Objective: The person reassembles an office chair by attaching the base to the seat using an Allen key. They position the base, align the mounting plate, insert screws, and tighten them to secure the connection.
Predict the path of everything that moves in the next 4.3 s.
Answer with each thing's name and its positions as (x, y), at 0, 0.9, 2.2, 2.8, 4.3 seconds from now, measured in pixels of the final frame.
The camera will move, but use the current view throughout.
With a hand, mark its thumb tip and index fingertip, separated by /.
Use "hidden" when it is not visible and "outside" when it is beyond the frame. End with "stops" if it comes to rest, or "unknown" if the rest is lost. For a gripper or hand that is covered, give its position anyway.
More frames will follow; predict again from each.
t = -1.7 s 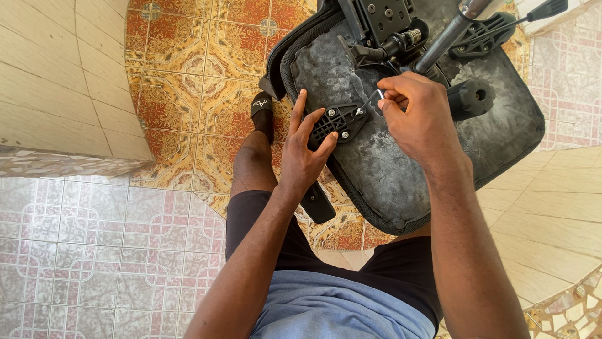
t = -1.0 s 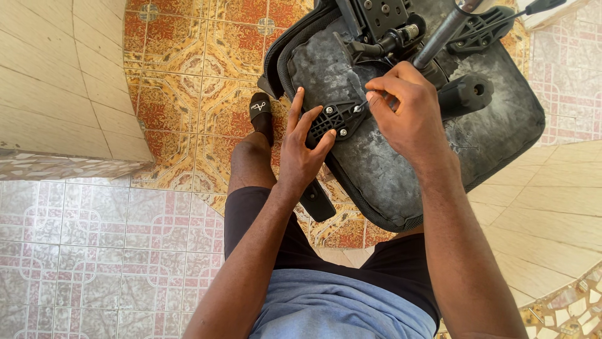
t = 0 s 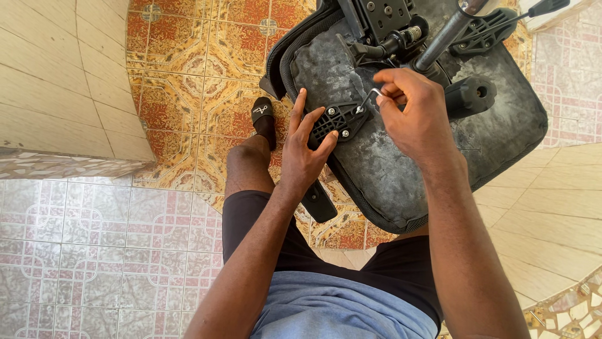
right hand: (378, 94)/(373, 79) (380, 86)/(369, 81) (381, 89)/(375, 84) (386, 95)/(372, 93) (358, 106)/(365, 118)

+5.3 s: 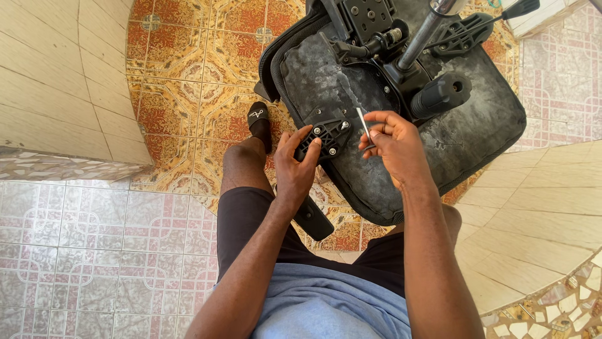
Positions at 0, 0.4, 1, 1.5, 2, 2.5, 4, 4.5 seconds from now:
silver Allen key: (364, 125) (361, 136) (349, 132) (346, 133) (357, 121) (347, 124) (348, 131) (376, 118)
right hand: (371, 134)/(364, 121) (358, 132)/(366, 122) (338, 123)/(350, 141) (345, 127)/(353, 135) (349, 116)/(361, 125) (346, 122)/(358, 131) (349, 129)/(359, 130) (363, 123)/(364, 124)

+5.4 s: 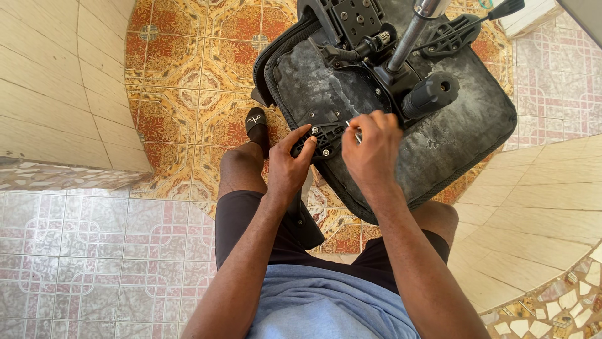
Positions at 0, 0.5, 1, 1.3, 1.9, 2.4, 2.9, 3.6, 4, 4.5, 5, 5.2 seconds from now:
silver screw: (314, 130) (314, 130) (356, 124) hidden hidden hidden hidden hidden hidden hidden hidden hidden
right hand: (350, 127)/(352, 126) (314, 130)/(323, 129) (361, 115)/(354, 123) (343, 138)/(348, 144) (323, 158)/(326, 152) (327, 153)/(329, 152) (335, 152)/(332, 147) (335, 146)/(342, 155) (328, 154)/(339, 156) (334, 154)/(346, 161) (338, 143)/(349, 153) (333, 148)/(344, 160)

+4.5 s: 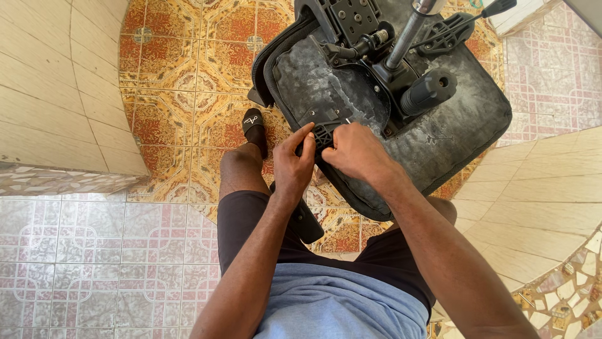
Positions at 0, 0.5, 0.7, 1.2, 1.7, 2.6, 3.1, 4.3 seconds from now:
black chair armrest: (305, 169) (306, 160) (308, 161) (306, 164) (297, 176) (447, 256) (534, 299) (544, 310)
silver screw: hidden hidden hidden hidden (363, 157) (529, 311) outside outside
silver screw: hidden hidden hidden hidden (376, 158) (534, 316) outside outside
silver screw: (330, 148) (333, 147) (335, 150) (342, 155) (372, 167) (526, 329) outside outside
green plastic bowl: hidden hidden hidden hidden hidden (403, 333) (403, 333) (473, 333)
left hand: (310, 137)/(310, 125) (308, 134)/(306, 120) (314, 138)/(309, 124) (317, 144)/(315, 128) (295, 151)/(295, 137) (453, 242)/(456, 226) (557, 297)/(557, 282) (558, 302)/(559, 290)
right hand: (334, 153)/(345, 160) (337, 142)/(348, 151) (332, 147)/(343, 159) (340, 157)/(350, 158) (382, 150)/(356, 142) (550, 319)/(518, 287) outside outside

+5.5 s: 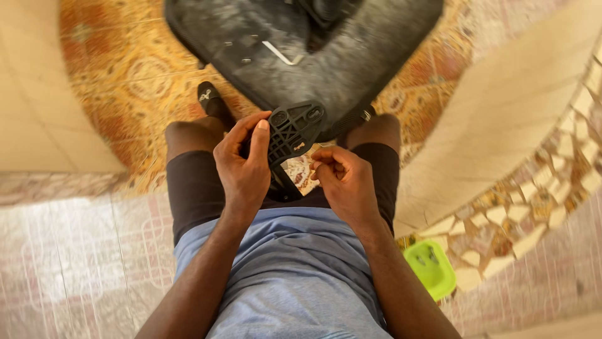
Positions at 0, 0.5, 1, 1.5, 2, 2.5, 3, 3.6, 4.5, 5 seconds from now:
black chair armrest: (279, 156) (184, 146) (139, 140) (114, 112) (105, 101) (129, 113) (160, 119) (165, 120) (126, 74) (126, 74)
left hand: (263, 123)/(269, 116) (93, 100)/(109, 89) (8, 91)/(42, 87) (58, 114)/(77, 106) (89, 125)/(104, 122) (120, 119)/(128, 123) (152, 123)/(155, 126) (153, 122)/(157, 124) (48, 62)/(61, 63) outside
right hand: (318, 163)/(310, 157) (207, 195)/(205, 155) (170, 171)/(177, 153) (120, 138)/(128, 128) (98, 123)/(110, 117) (134, 127)/(141, 124) (157, 133)/(165, 129) (159, 124)/(166, 124) (53, 48)/(68, 43) outside

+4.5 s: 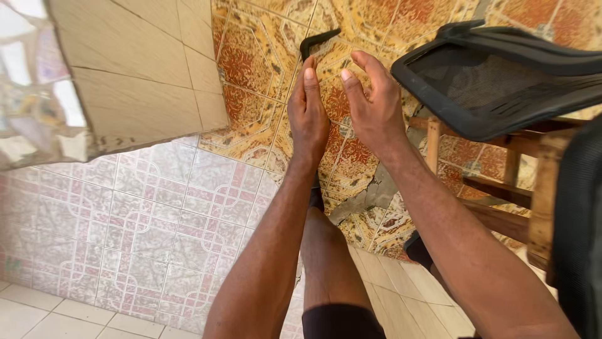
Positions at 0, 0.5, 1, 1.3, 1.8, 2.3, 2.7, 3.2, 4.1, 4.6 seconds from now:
left hand: (309, 74)/(310, 58) (569, 279)/(544, 190) outside outside outside outside unknown
right hand: (345, 73)/(357, 53) outside outside outside outside outside outside unknown

